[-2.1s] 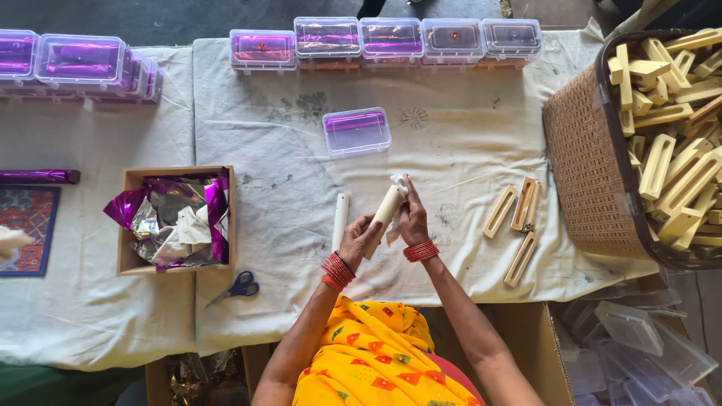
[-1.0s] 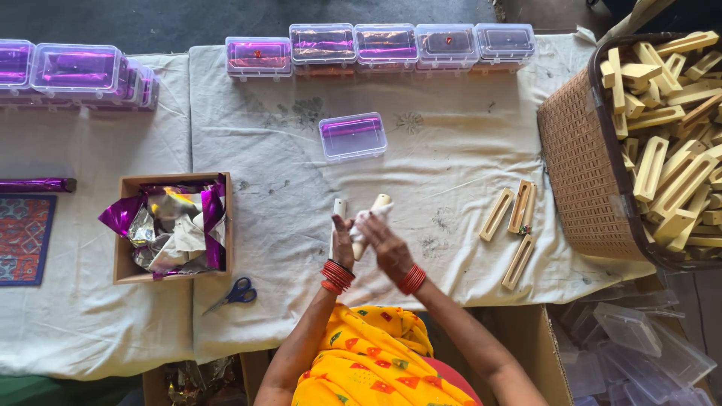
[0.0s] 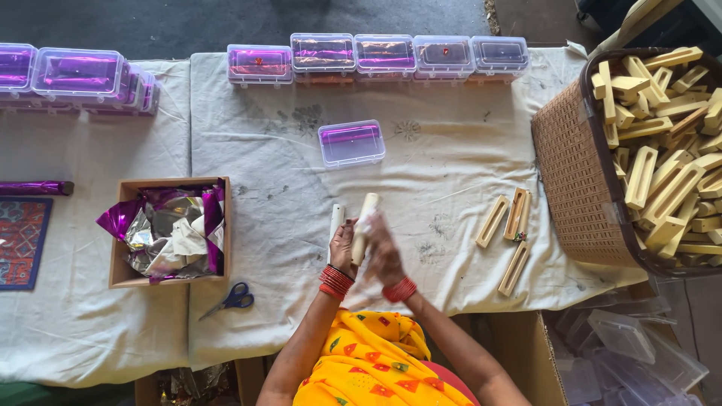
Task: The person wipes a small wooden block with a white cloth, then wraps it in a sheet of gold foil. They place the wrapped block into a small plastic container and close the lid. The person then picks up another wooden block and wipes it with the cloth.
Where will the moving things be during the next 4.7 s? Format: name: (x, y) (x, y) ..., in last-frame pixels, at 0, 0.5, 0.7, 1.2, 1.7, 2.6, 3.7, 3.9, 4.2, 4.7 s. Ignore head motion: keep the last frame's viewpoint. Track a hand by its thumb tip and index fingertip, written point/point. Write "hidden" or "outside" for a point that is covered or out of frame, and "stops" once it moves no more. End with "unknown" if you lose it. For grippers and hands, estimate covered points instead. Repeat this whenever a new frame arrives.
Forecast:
cream slotted wooden block: (363, 228) (372, 237) (363, 225) (366, 238) (369, 239) (311, 225) (307, 233) stops
whitish slotted wooden block: (336, 224) (336, 224) (336, 224) (336, 224) (336, 224) (336, 224) (350, 242) (358, 249) (357, 229) (361, 235)
white cloth: (368, 228) (388, 199) (368, 226) (370, 204) (381, 201) (402, 230) (353, 246) (370, 224) (357, 238) (371, 216)
left hand: (348, 222)/(357, 220) (364, 228)/(373, 223) (355, 225)/(360, 216) (357, 223)/(371, 227) (359, 226)/(374, 233) (311, 228)/(307, 226) (345, 231)/(355, 227) (357, 234)/(367, 231) (350, 221)/(358, 214) (361, 225)/(366, 215)
right hand: (378, 239)/(367, 219) (392, 219)/(386, 193) (376, 242)/(380, 213) (377, 228)/(372, 203) (387, 224)/(374, 204) (413, 249)/(400, 225) (365, 261)/(354, 253) (383, 230)/(371, 224) (373, 247)/(361, 241) (381, 239)/(370, 229)

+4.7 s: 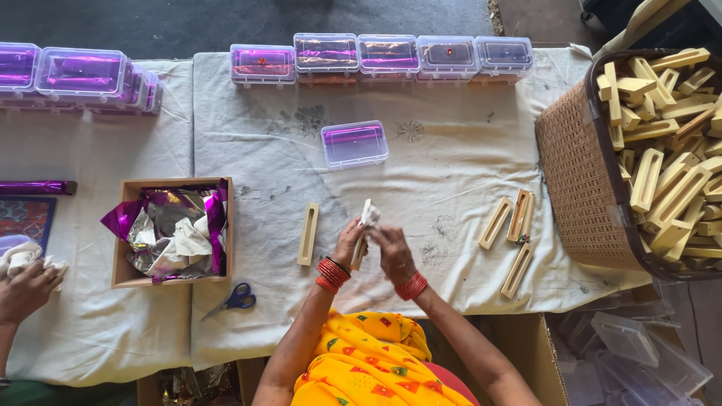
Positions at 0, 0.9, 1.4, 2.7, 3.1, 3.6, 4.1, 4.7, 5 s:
whitish slotted wooden block: (361, 236) (354, 220) (356, 213) (348, 216) (359, 228) (364, 238) (365, 241) (360, 241) (355, 213)
white cloth: (371, 217) (337, 243) (340, 226) (333, 240) (353, 210) (377, 192) (377, 200) (375, 197) (344, 236)
left hand: (361, 225)/(366, 214) (346, 216)/(357, 210) (341, 222)/(351, 207) (341, 211)/(344, 197) (353, 214)/(362, 209) (359, 217)/(372, 209) (363, 222)/(373, 217) (362, 219)/(369, 211) (332, 206)/(360, 197)
right hand: (380, 239)/(370, 229) (358, 257)/(344, 250) (365, 243)/(349, 231) (356, 257)/(339, 248) (372, 231)/(359, 216) (389, 215)/(384, 197) (383, 224)/(378, 208) (383, 222)/(375, 202) (359, 255)/(347, 242)

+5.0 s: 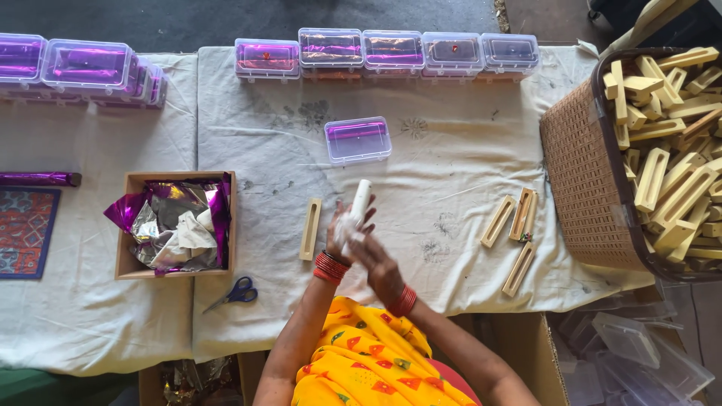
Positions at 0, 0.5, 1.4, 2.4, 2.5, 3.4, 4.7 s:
whitish slotted wooden block: (358, 211) (368, 222) (358, 207) (403, 227) (401, 223) (350, 224) (363, 221)
white cloth: (346, 233) (372, 195) (355, 237) (379, 218) (391, 247) (356, 224) (357, 210)
left hand: (335, 203)/(363, 195) (358, 213)/(371, 207) (345, 208)/(360, 202) (393, 239)/(399, 226) (393, 234)/(399, 223) (351, 212)/(360, 211) (328, 206)/(371, 210)
right hand: (362, 253)/(349, 240) (377, 220)/(370, 201) (367, 261)/(351, 239) (394, 216)/(394, 203) (381, 235)/(374, 226) (366, 253)/(354, 247) (377, 231)/(365, 219)

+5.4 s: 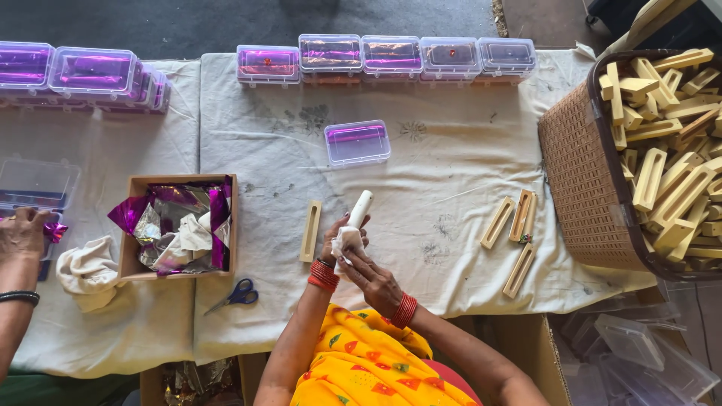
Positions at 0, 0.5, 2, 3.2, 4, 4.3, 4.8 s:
whitish slotted wooden block: (355, 219) (362, 223) (371, 238) (368, 245) (358, 236) (357, 234) (352, 228)
white cloth: (346, 241) (366, 228) (387, 210) (374, 201) (362, 229) (360, 232) (351, 250)
left hand: (346, 215)/(367, 216) (349, 216)/(360, 207) (350, 220)/(373, 222) (364, 225)/(369, 223) (347, 228)/(362, 219) (350, 222)/(354, 210) (340, 222)/(353, 220)
right hand: (355, 271)/(341, 258) (367, 259)/(354, 243) (380, 232)/(367, 217) (377, 221)/(367, 201) (370, 252)/(354, 230) (366, 255)/(350, 242) (357, 281)/(340, 266)

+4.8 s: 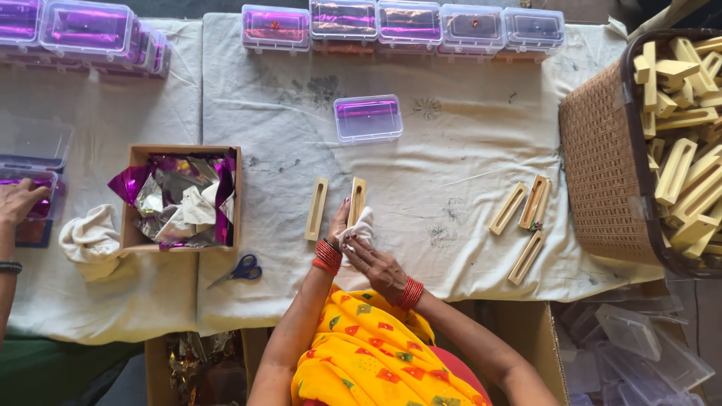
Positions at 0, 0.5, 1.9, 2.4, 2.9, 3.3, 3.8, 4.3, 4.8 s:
cream slotted wooden block: (317, 209) (317, 209) (353, 228) (355, 215) (364, 202) (365, 205) (364, 206) (377, 218) (377, 218)
whitish slotted wooden block: (357, 205) (341, 208) (355, 217) (362, 205) (371, 193) (374, 200) (369, 198) (405, 212) (405, 212)
white cloth: (357, 231) (445, 196) (461, 194) stops
left hand: (346, 199)/(358, 197) (349, 212)/(340, 209) (346, 232)/(351, 213) (319, 250)/(315, 232) (278, 253)/(278, 245) (275, 234)/(273, 227) (228, 221)/(209, 216) (209, 265)/(184, 269) (79, 248)/(82, 233)
right hand: (360, 261)/(344, 245) (448, 214)/(451, 183) (360, 237)/(352, 209) (371, 226)/(370, 202) (383, 209)/(377, 190) (382, 213)/(380, 196) (375, 220)/(375, 195) (385, 223)/(389, 199) (403, 248)/(407, 226)

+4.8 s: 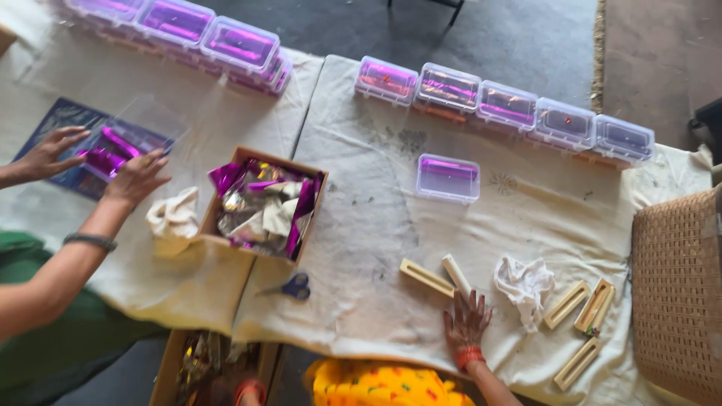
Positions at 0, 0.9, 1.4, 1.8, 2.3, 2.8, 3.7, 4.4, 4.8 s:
gold and silver foil sheet: hidden hidden hidden hidden (342, 279) (423, 318) (438, 334) (448, 337) (461, 332)
gold and silver foil sheet: hidden hidden hidden hidden hidden (408, 271) (382, 274) (391, 285) (378, 266)
right hand: (445, 312)/(457, 291) (450, 296)/(465, 282) (445, 306)/(459, 292) (441, 321)/(457, 302) (448, 309)/(472, 289) (430, 339)/(469, 290) (458, 321)/(492, 294) (474, 319)/(474, 309) (490, 316)/(491, 309)

